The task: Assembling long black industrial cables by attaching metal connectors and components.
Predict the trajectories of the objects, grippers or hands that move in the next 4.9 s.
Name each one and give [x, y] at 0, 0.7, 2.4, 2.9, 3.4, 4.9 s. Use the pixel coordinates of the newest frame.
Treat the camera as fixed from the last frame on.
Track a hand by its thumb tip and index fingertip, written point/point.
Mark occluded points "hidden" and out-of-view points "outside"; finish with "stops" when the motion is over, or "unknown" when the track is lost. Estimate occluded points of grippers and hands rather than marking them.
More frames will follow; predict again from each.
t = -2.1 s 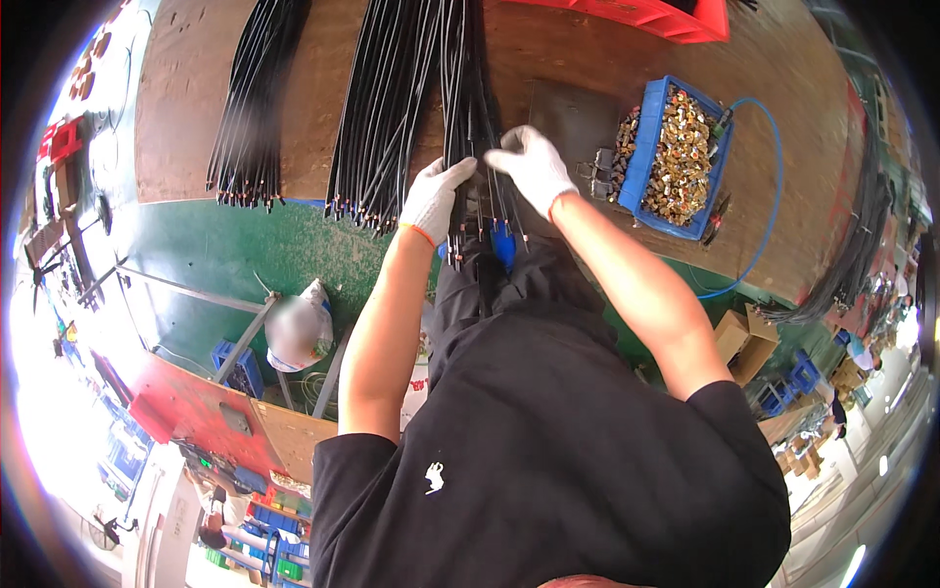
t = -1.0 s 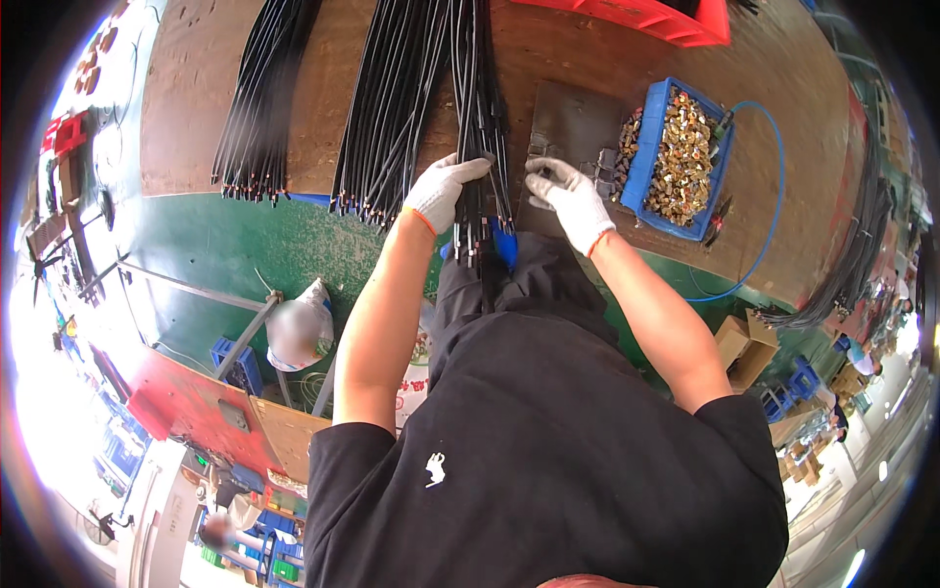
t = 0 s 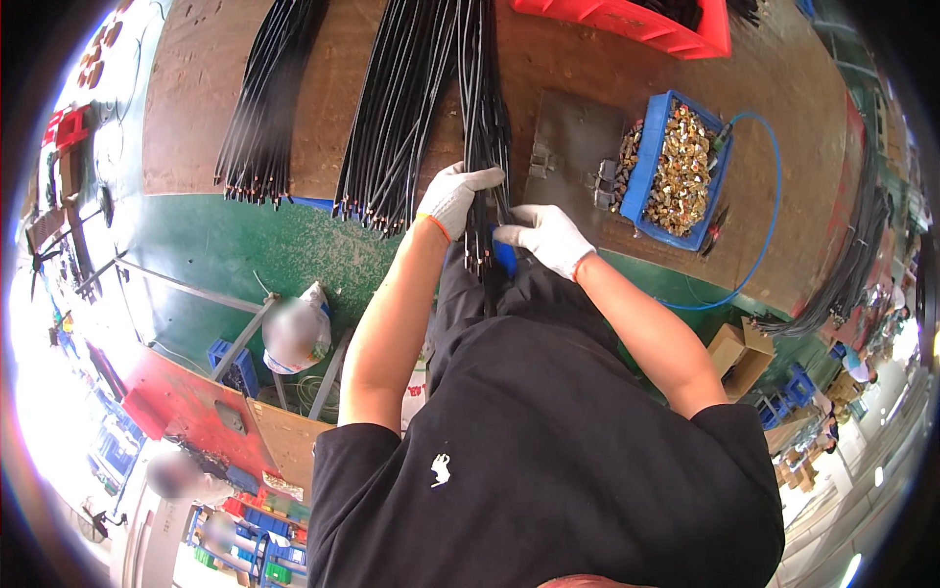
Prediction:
bundle of long black cables: [476, 110] [451, 101] [448, 47] [446, 49] [440, 38] [465, 43]
handful of black rubber sleeves: hidden hidden hidden hidden outside [537, 172]
left hand: [502, 174]/[500, 171] [479, 161]/[473, 170] [469, 164]/[449, 172] [471, 163]/[452, 171] [465, 157]/[454, 164] [510, 151]/[508, 153]
right hand: [503, 233]/[502, 226] [515, 107]/[510, 114] outside outside outside [519, 169]/[522, 152]

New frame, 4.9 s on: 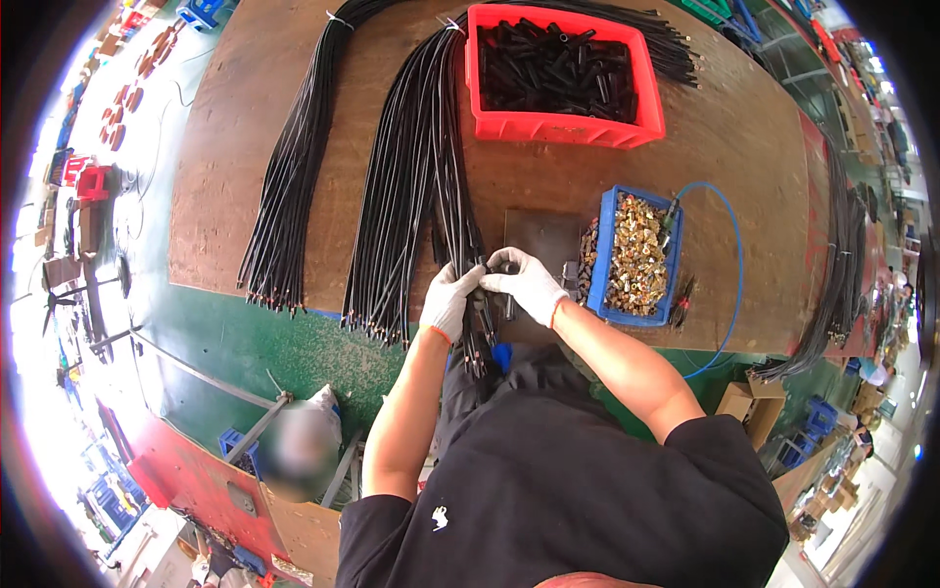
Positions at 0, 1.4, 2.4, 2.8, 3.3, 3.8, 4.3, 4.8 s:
bundle of long black cables: [438, 176] [454, 211] [446, 217] [446, 220] [452, 222] [456, 224] [454, 223] [449, 220]
handful of black rubber sleeves: [507, 282] [537, 367] [511, 304] [520, 309] [515, 317] [532, 347] [545, 358] [495, 270]
left hand: [482, 267]/[482, 269] [491, 281]/[487, 282] [473, 277]/[480, 283] [478, 285]/[476, 282] [468, 279]/[474, 282] [488, 284]/[488, 284] [494, 282]/[492, 283] [467, 284]/[468, 294]
right hand: [491, 281]/[493, 267] [524, 376]/[524, 358] [501, 309]/[489, 287] [516, 307]/[506, 285] [500, 321]/[495, 304] [528, 359]/[519, 338] [537, 370]/[528, 348] [480, 268]/[482, 251]

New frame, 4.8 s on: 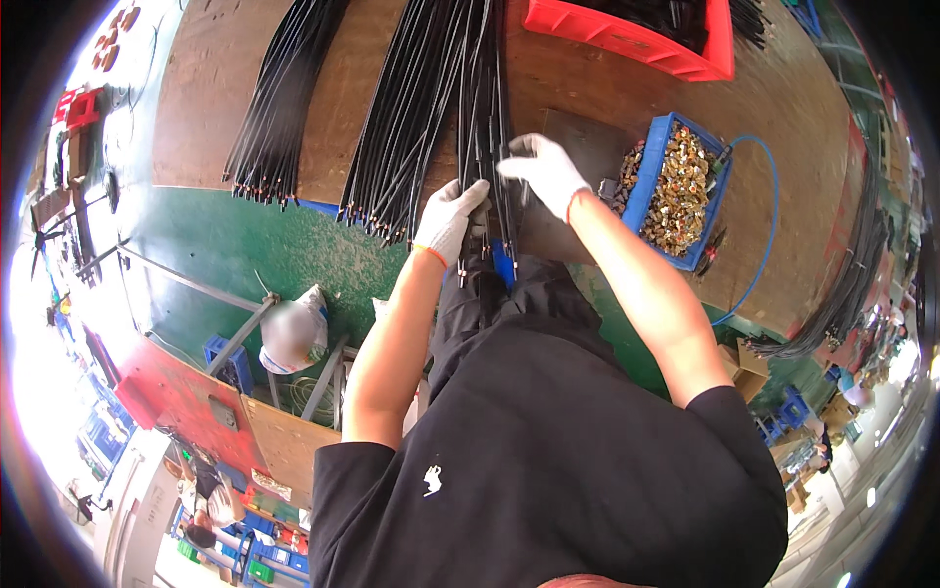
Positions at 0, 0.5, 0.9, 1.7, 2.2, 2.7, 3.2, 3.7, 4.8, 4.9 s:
handful of black rubber sleeves: [521, 173] [517, 154] [535, 187] [570, 280] [545, 234] [515, 164] [534, 192] [574, 260] [505, 146] [510, 154]
left hand: [489, 184]/[488, 196] [514, 186]/[511, 187] [497, 182]/[513, 189] [521, 183]/[520, 186] [527, 184]/[525, 186] [510, 188]/[508, 191] [500, 188]/[510, 188] [511, 178]/[515, 183] [472, 181]/[478, 189] [476, 182]/[481, 191]
right hand: [506, 168]/[509, 150] [497, 155]/[509, 136] [526, 178]/[526, 165] [566, 301]/[560, 268] [535, 241]/[537, 216] [500, 144]/[511, 145] [524, 198]/[522, 176] [566, 278]/[564, 244] [495, 112]/[501, 122] [502, 122]/[504, 129]

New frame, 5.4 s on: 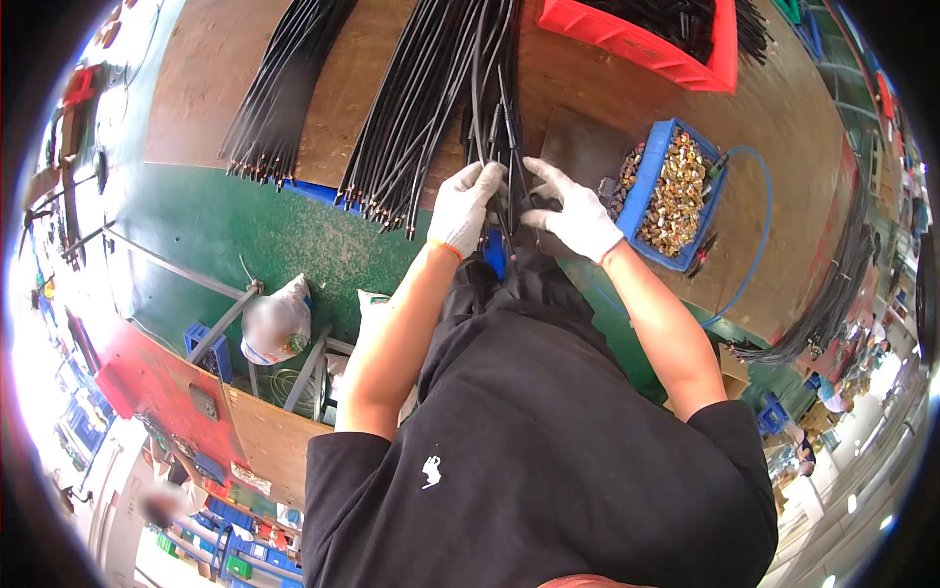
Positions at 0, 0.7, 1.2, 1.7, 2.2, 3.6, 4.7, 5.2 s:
bundle of long black cables: [482, 103] [491, 90] [489, 94] [484, 103] [451, 95] [471, 88] [473, 99] [468, 102]
handful of black rubber sleeves: [543, 203] [569, 255] hidden hidden hidden [492, 212] [468, 225] [470, 247]
left hand: [502, 169]/[511, 180] [509, 153]/[521, 157] [518, 180]/[532, 185] [506, 219]/[492, 208] [443, 163]/[423, 142] [456, 147]/[462, 158] [464, 164]/[467, 169] [467, 170]/[467, 174]
right hand: [533, 219]/[535, 163] [561, 273]/[557, 212] [516, 198]/[531, 189] [504, 134]/[523, 129] [497, 177]/[510, 168] [493, 176]/[486, 196] [467, 236]/[459, 213] [478, 257]/[469, 241]

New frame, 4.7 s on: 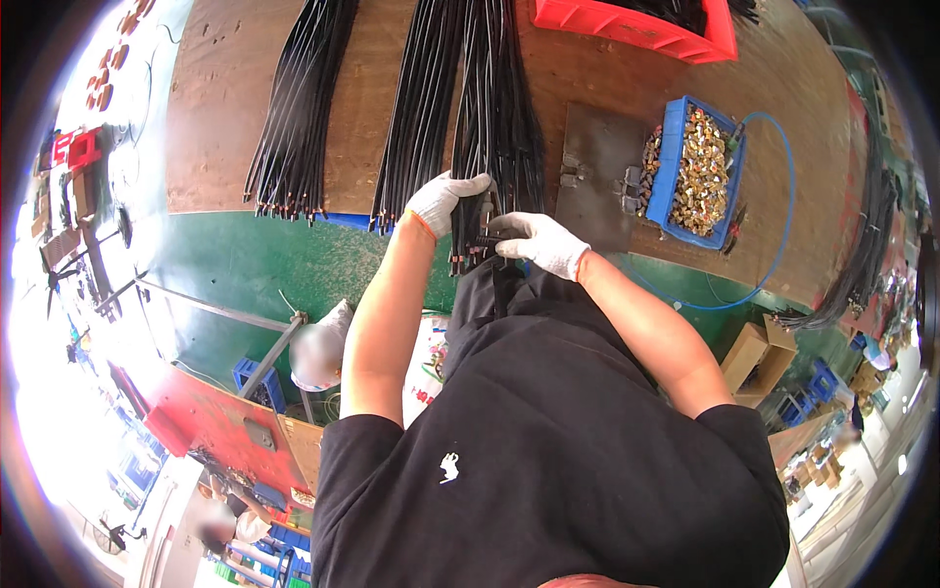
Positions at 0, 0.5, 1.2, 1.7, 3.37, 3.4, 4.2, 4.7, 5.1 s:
bundle of long black cables: [485, 110] [480, 114] [485, 122] [486, 112] [467, 74] [467, 76] [455, 79] [458, 75] [463, 85]
handful of black rubber sleeves: [502, 235] [507, 256] [533, 283] [528, 282] hidden hidden hidden hidden hidden
handful of black rubber sleeves: hidden hidden hidden hidden hidden hidden outside outside [596, 79]
left hand: [488, 176]/[492, 180] [492, 181]/[492, 185] [505, 182]/[502, 179] [509, 182]/[504, 179] [479, 185]/[480, 188] [478, 186]/[479, 189] [463, 178]/[466, 190] [465, 180]/[469, 188] [484, 177]/[487, 182]
right hand: [503, 246]/[491, 224] [516, 265]/[506, 250] [537, 295]/[529, 278] [527, 281]/[525, 262] outside outside outside outside [587, 53]/[590, 41]

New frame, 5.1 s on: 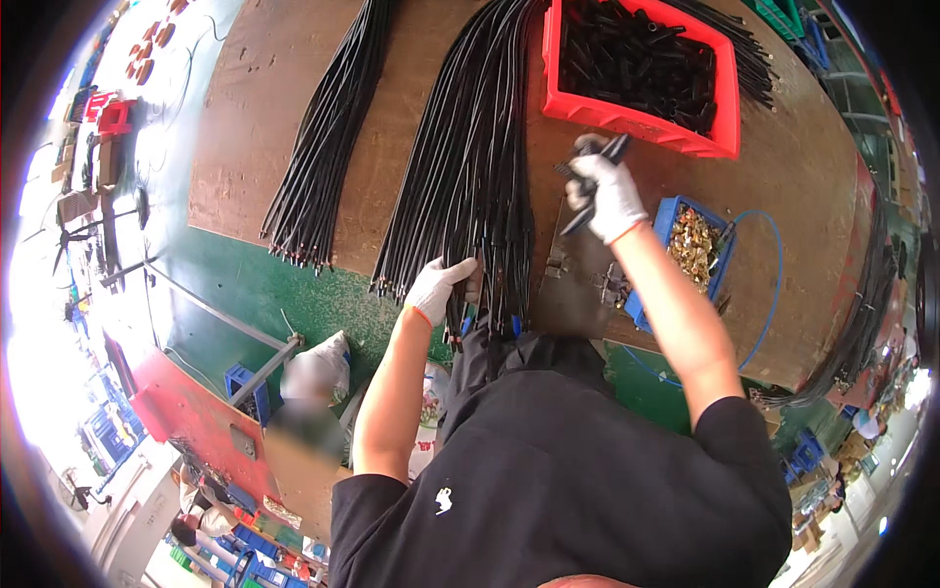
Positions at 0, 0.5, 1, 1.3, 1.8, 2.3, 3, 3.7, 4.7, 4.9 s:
bundle of long black cables: [470, 169] [484, 180] [489, 169] [486, 180] [488, 191] [490, 183] [464, 188] [480, 180] stops
handful of black rubber sleeves: [590, 182] [526, 246] [520, 272] [541, 293] [541, 339] [522, 311] [515, 195] [511, 261] [503, 236] [507, 216]
left hand: [476, 261]/[479, 264] [494, 265]/[494, 260] [489, 259]/[496, 260] [488, 262]/[494, 266] [497, 259]/[499, 269] [501, 263]/[501, 268] [477, 256]/[473, 271] [488, 264]/[485, 265] [476, 258]/[483, 262] [477, 258]/[484, 263]
right hand: [586, 156]/[592, 142] [511, 250]/[523, 232] [501, 288]/[510, 261] [516, 311]/[526, 283] [526, 361]/[531, 331] [505, 332]/[515, 307] [510, 212]/[529, 187] [506, 273]/[513, 248] [499, 245]/[510, 228] [502, 227]/[522, 222]

